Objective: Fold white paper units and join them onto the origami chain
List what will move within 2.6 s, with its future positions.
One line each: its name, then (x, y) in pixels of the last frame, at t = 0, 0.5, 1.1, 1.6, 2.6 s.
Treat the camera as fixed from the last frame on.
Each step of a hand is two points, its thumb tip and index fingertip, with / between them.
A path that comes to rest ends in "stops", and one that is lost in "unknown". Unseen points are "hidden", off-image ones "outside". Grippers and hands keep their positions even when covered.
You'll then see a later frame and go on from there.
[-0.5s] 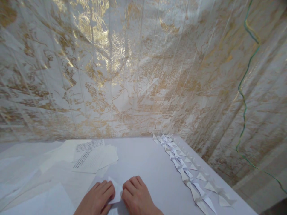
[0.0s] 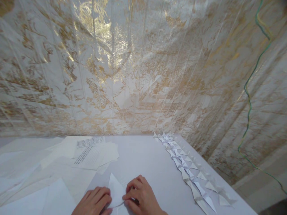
right hand: (125, 202)/(123, 201) (126, 197)/(126, 197) (128, 194)/(127, 196) (129, 194)/(127, 195) (116, 199)/(114, 188)

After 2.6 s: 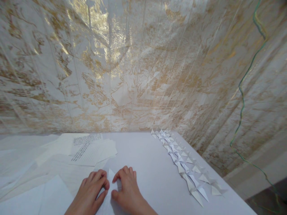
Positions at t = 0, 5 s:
left hand: (104, 190)/(107, 193) (107, 184)/(102, 195)
right hand: (115, 194)/(113, 183) (110, 191)/(114, 192)

